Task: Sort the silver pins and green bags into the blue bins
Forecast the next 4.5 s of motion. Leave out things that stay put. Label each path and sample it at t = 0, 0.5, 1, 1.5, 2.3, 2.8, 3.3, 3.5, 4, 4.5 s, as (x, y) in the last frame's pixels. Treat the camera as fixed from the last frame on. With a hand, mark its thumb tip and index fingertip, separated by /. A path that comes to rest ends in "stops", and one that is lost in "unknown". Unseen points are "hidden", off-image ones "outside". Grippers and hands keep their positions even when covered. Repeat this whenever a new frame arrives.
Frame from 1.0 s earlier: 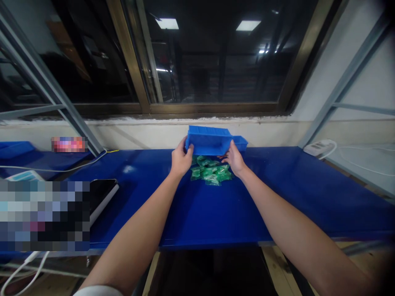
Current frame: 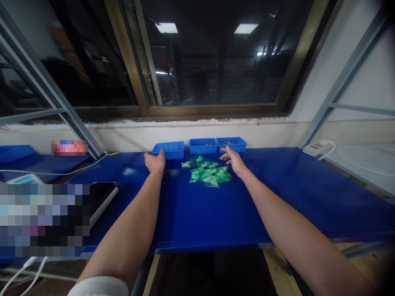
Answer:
blue plastic bin: (203, 146) (203, 146) (203, 146) (206, 145) (211, 151) (213, 146) (205, 153) (204, 152) (207, 148) (204, 152)
bunch of silver pins: (208, 145) (208, 145) (208, 145) (210, 144) (214, 154) (215, 152) (208, 159) (207, 162) (206, 173) (206, 173)
right hand: (227, 147)/(220, 150) (222, 152)/(218, 156) (217, 159)/(212, 157) (221, 154)/(213, 155) (221, 148)/(220, 149) (221, 152)/(232, 141) (215, 161)/(221, 144) (214, 161)/(220, 145) (216, 156)/(225, 141) (219, 150)/(225, 139)

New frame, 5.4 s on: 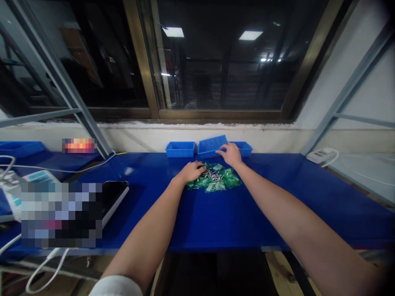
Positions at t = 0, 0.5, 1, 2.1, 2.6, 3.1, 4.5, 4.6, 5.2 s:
blue plastic bin: (239, 149) (239, 149) (239, 149) (237, 147) (211, 153) (218, 156) (212, 154) (212, 154) (214, 161)
bunch of silver pins: hidden hidden hidden (240, 145) (212, 154) (219, 159) (213, 168) (212, 173) (212, 173)
left hand: (206, 167)/(207, 166) (195, 159)/(195, 154) (193, 160)/(188, 148) (199, 151)/(199, 152) (198, 152)/(199, 151) (204, 154)/(204, 150) (197, 159)/(198, 150) (197, 160)/(195, 148) (195, 169)/(200, 156)
right hand: (216, 151)/(219, 149) (214, 152)/(218, 151) (212, 150)/(217, 150) (236, 150)/(240, 149) (217, 159)/(222, 146) (229, 146)/(226, 150) (226, 165)/(225, 144) (227, 166)/(224, 146) (231, 171)/(223, 155)

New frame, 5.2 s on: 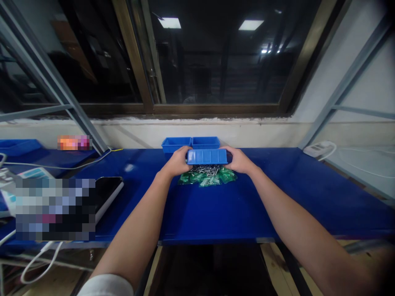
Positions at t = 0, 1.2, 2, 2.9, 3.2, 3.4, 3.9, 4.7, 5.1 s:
blue plastic bin: (207, 156) (240, 140) (240, 145) (235, 143) stops
bunch of silver pins: (207, 169) (207, 169) (207, 169) (207, 169) (207, 169) (207, 169) (208, 167) (208, 163) (208, 161)
left hand: (190, 164)/(195, 152) (186, 157)/(186, 148) (181, 156)/(179, 145) (185, 157)/(180, 145) (185, 156)/(180, 146) (185, 156)/(180, 146) (202, 162)/(204, 162) (202, 168)/(202, 166) (201, 165)/(202, 161)
right hand: (226, 166)/(218, 150) (251, 139)/(250, 143) (233, 158)/(239, 147) (231, 155)/(239, 144) (231, 154)/(240, 142) (230, 155)/(238, 142) (216, 160)/(215, 159) (212, 169)/(212, 166) (215, 161)/(212, 156)

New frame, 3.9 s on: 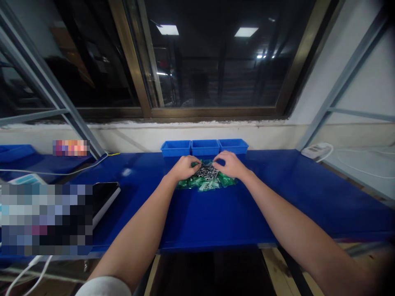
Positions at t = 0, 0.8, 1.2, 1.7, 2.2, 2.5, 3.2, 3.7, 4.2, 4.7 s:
bunch of silver pins: (206, 171) (206, 167) (206, 165) (206, 168) (206, 169) (205, 167) (206, 161) (208, 163) (211, 165) (212, 169)
left hand: (200, 166)/(203, 166) (201, 172)/(201, 170) (200, 169)/(200, 165) (200, 178)/(201, 159) (208, 180)/(205, 164) (210, 174)/(206, 166) (203, 156)/(200, 156) (208, 162)/(205, 163) (217, 166)/(210, 167) (209, 158)/(201, 164)
right hand: (214, 163)/(213, 162) (211, 172)/(211, 169) (214, 164)/(211, 160) (218, 179)/(212, 156) (210, 177)/(206, 162) (210, 172)/(205, 166) (213, 156)/(212, 154) (212, 157)/(211, 155) (218, 148)/(220, 152) (221, 152)/(224, 160)

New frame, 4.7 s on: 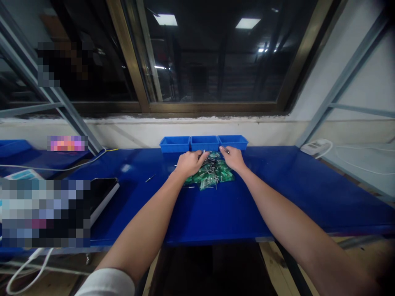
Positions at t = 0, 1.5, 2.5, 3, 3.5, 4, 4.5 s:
left hand: (208, 154)/(201, 160) (190, 145)/(192, 148) (208, 174)/(206, 154) (200, 161)/(199, 156) (195, 173)/(192, 156) (204, 181)/(202, 157) (213, 177)/(204, 157)
right hand: (220, 148)/(224, 156) (237, 155)/(236, 151) (208, 175)/(205, 155) (217, 159)/(216, 155) (226, 156)/(225, 148) (210, 175)/(203, 156) (211, 164)/(206, 160)

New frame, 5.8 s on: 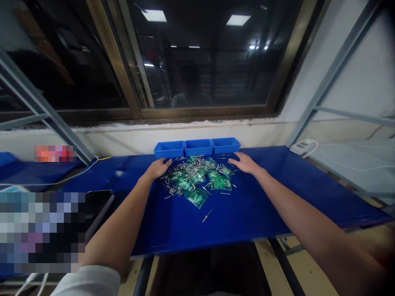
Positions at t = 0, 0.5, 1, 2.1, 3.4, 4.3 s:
left hand: (172, 160)/(168, 159) (176, 161)/(175, 158) (191, 158)/(180, 160) (198, 159)/(194, 158) (210, 230)/(196, 186) (186, 200)/(171, 170)
right hand: (230, 160)/(234, 152) (222, 157)/(228, 152) (214, 158)/(219, 156) (209, 160)/(212, 154) (225, 208)/(229, 173) (212, 192)/(218, 163)

